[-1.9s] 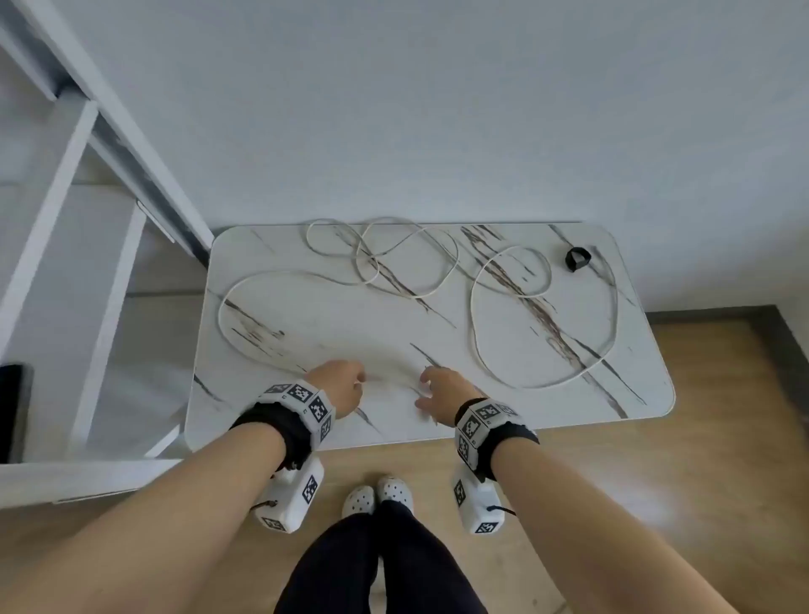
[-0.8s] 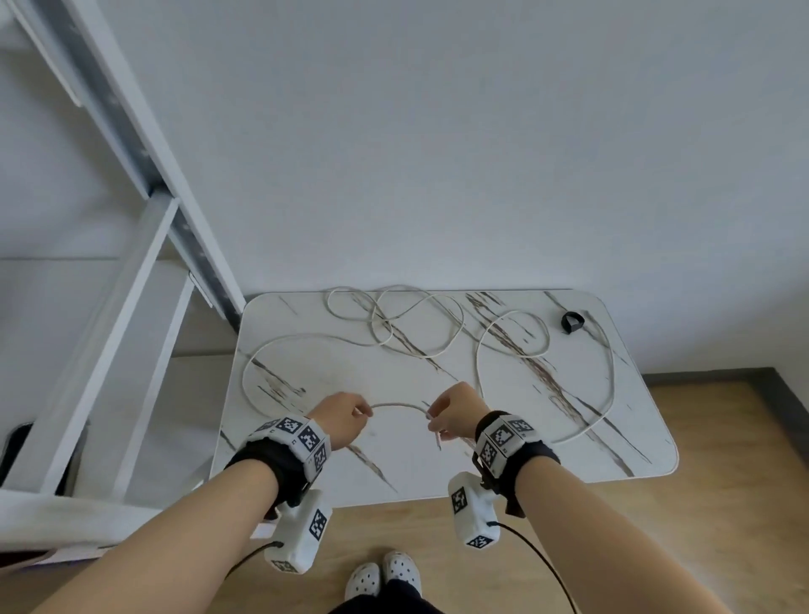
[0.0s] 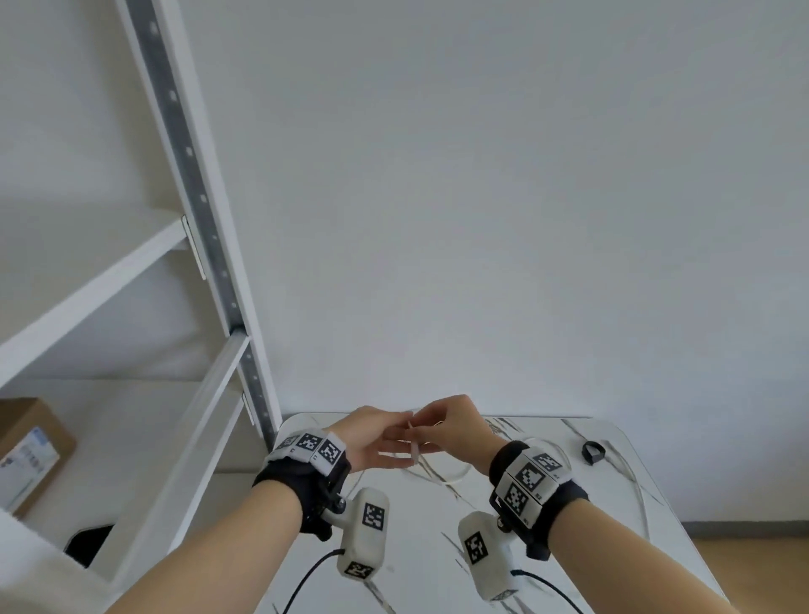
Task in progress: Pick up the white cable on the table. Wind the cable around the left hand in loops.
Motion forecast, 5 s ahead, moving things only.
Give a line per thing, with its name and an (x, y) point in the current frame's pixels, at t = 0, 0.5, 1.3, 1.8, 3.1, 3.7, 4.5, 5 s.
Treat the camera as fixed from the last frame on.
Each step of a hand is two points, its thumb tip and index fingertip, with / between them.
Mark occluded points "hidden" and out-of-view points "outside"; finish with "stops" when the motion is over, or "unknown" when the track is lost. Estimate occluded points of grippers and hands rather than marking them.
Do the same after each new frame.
white cable: (427, 463) (423, 444) (420, 418) (420, 432) (431, 432) (413, 425) (396, 404) (371, 393)
left hand: (419, 417)/(427, 430) (414, 380)/(424, 388) (400, 270)/(410, 261) (389, 310)/(400, 305) (413, 370)/(426, 383) (407, 312)/(420, 312) (355, 288)/(361, 287) (370, 326)/(379, 336)
right hand: (406, 433)/(413, 434) (435, 389)/(425, 373) (421, 397)/(419, 388) (428, 371)/(416, 373) (430, 365)/(424, 356) (414, 378)/(402, 377) (413, 401)/(407, 407) (395, 386)/(382, 388)

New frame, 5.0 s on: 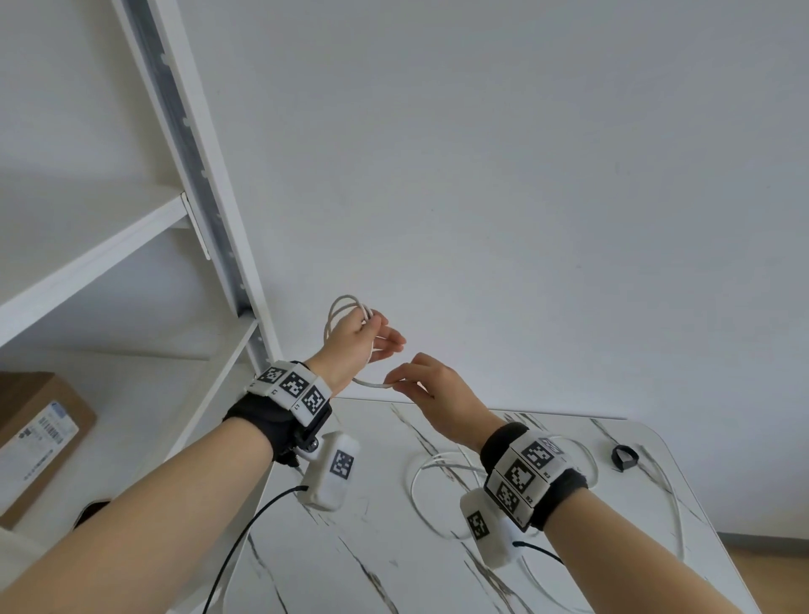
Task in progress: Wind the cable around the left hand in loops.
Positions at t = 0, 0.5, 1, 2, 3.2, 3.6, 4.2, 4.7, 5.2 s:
white cable: (377, 385) (391, 368) (391, 373) (421, 410) (377, 392) (380, 387) (390, 407) (389, 395) (387, 411)
left hand: (375, 315)/(384, 325) (380, 337)/(393, 348) (393, 344)/(407, 376) (408, 320)/(401, 344) (372, 310)/(370, 317) (388, 351)/(387, 363) (392, 356)/(390, 371) (398, 369)/(391, 405) (392, 398)/(391, 421)
right hand: (399, 381)/(385, 381) (420, 354)/(400, 348) (404, 358)/(410, 352) (430, 374)/(419, 380) (404, 392)/(388, 393) (392, 393)/(390, 393) (382, 399)/(387, 396) (394, 389)/(402, 383) (421, 381)/(407, 385)

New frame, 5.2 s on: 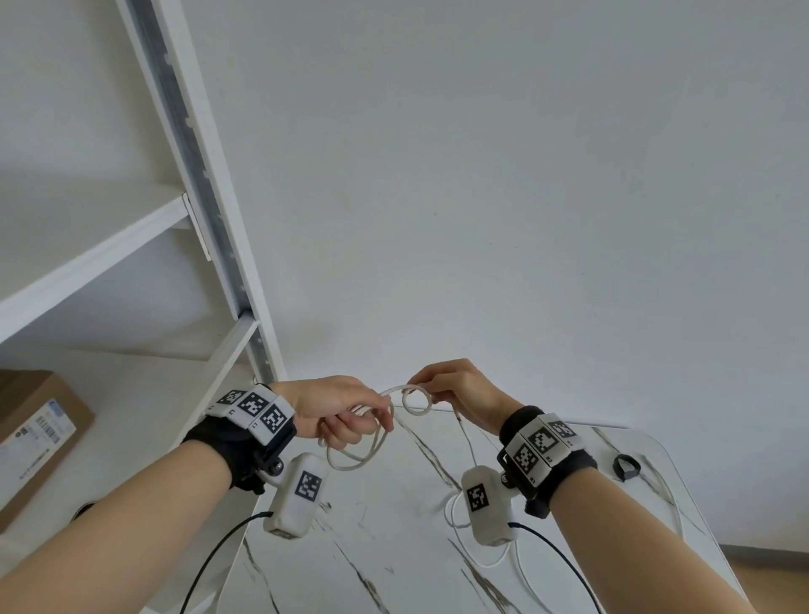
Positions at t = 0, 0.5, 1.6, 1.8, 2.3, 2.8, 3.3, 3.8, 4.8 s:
white cable: (386, 418) (384, 414) (385, 409) (392, 417) (390, 398) (371, 371) (364, 382) (364, 389) (380, 414)
left hand: (391, 404)/(389, 428) (380, 380)/(368, 405) (375, 369)/(370, 390) (376, 367)/(366, 388) (370, 327)/(375, 337) (349, 309)/(355, 315) (347, 322)/(356, 332) (358, 336)/(367, 348) (388, 376)/(390, 394)
right hand: (421, 387)/(406, 392) (426, 361)/(422, 379) (410, 380)/(404, 396) (422, 387)/(412, 395) (403, 426)/(386, 420) (419, 431)/(392, 418) (420, 443)/(384, 426) (411, 425)/(376, 415) (418, 399)/(423, 389)

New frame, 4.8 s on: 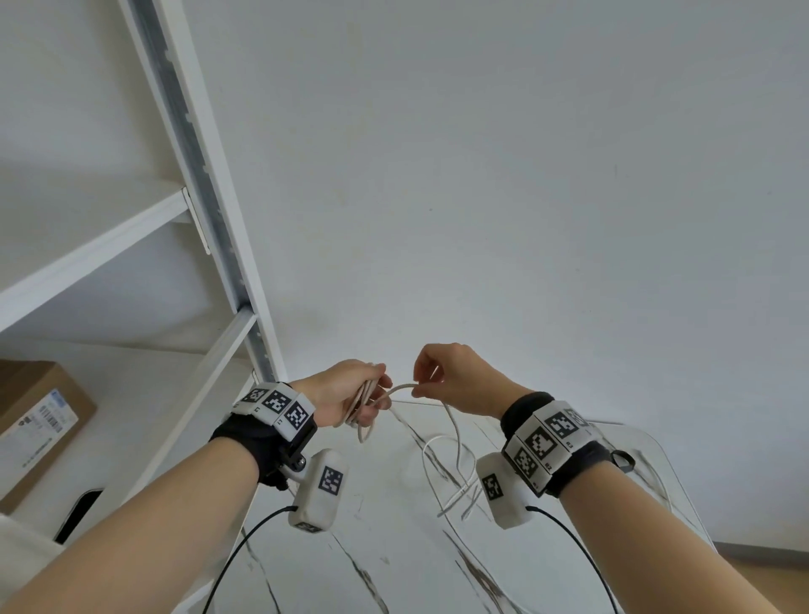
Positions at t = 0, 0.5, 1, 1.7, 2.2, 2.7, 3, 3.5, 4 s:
white cable: (375, 405) (399, 425) (411, 386) (382, 372) (372, 370) (384, 403) (395, 412) stops
left hand: (384, 369)/(385, 386) (409, 375)/(398, 404) (400, 334)/(384, 348) (359, 293)/(359, 307) (363, 307)/(367, 321) (389, 360)/(388, 372) (385, 374)/(376, 387) (392, 391)/(377, 411) (383, 372)/(375, 393)
right hand: (413, 391)/(417, 381) (407, 378)/(402, 371) (429, 380)/(417, 376) (409, 411)/(392, 405) (393, 390)/(374, 381) (378, 388)/(394, 377) (418, 374)/(404, 373) (448, 365)/(422, 366) (415, 385)/(405, 386)

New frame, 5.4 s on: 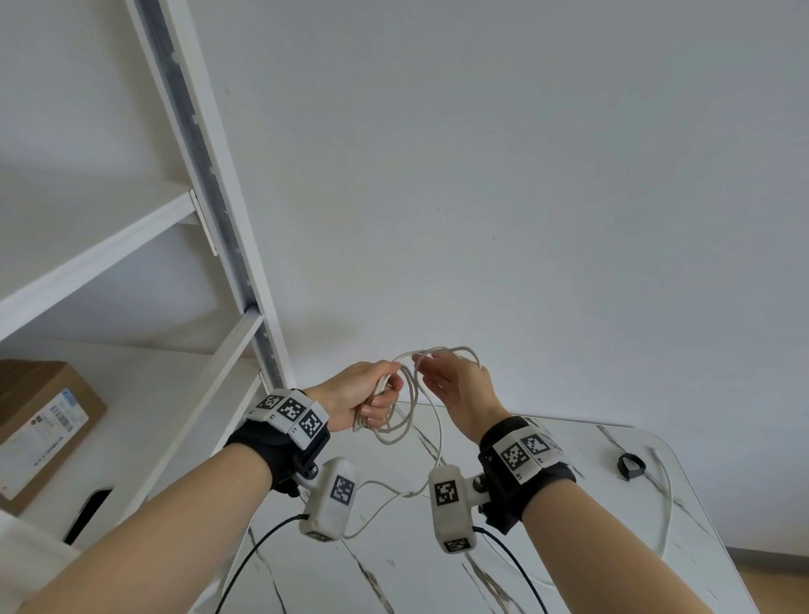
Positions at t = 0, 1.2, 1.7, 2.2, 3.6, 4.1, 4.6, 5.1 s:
white cable: (404, 403) (402, 400) (400, 399) (386, 390) (410, 378) (405, 373) (401, 354) (384, 358)
left hand: (399, 366)/(396, 389) (397, 359)/(394, 377) (384, 351)/(382, 371) (374, 353)/(371, 373) (397, 331)/(384, 348) (392, 324)/(378, 338) (376, 301)/(372, 317) (375, 306)/(366, 317)
right hand: (431, 360)/(423, 355) (436, 403)/(421, 387) (422, 401)/(417, 390) (469, 373)/(462, 384) (435, 386)/(438, 401) (467, 368)/(452, 364) (408, 396)/(415, 406) (399, 403)/(399, 400)

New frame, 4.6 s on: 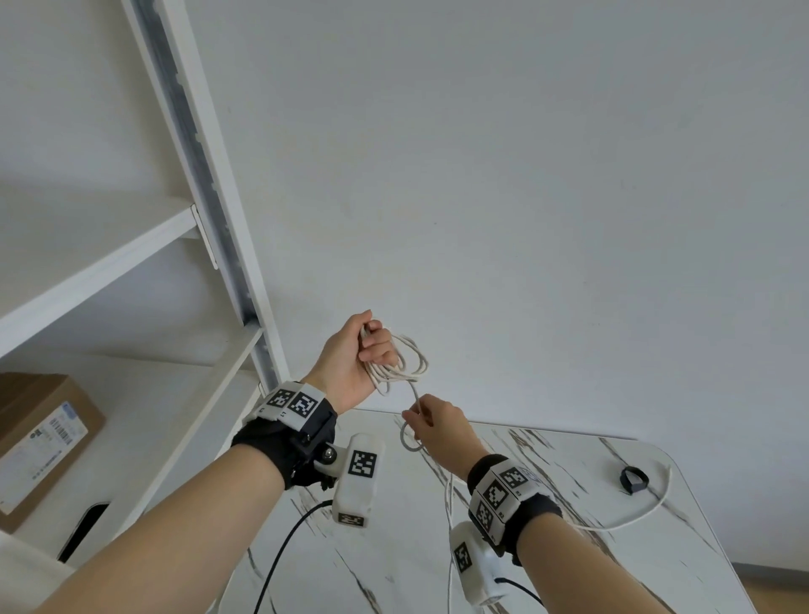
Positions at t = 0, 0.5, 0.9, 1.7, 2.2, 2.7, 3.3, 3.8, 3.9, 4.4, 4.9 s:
white cable: (398, 367) (381, 371) (374, 374) (390, 378) (397, 446) (395, 454) (402, 437) (404, 378) (398, 371) (388, 377) (398, 417)
left hand: (374, 315)/(370, 330) (373, 319)/(363, 330) (377, 331)/(389, 353) (395, 347)/(394, 363) (421, 403)/(406, 430) (416, 417)/(407, 443) (409, 387)/(407, 410) (392, 327)/(395, 341) (384, 319)/(388, 331) (391, 337)/(391, 340) (415, 388)/(417, 408)
right hand: (406, 409)/(413, 419) (396, 416)/(397, 413) (392, 414)/(394, 419) (408, 381)/(415, 382) (432, 375)/(433, 380) (435, 385)/(432, 390) (436, 401)/(426, 412) (428, 436)/(418, 432) (424, 438)/(420, 440) (426, 441)/(413, 437) (419, 426)/(418, 421)

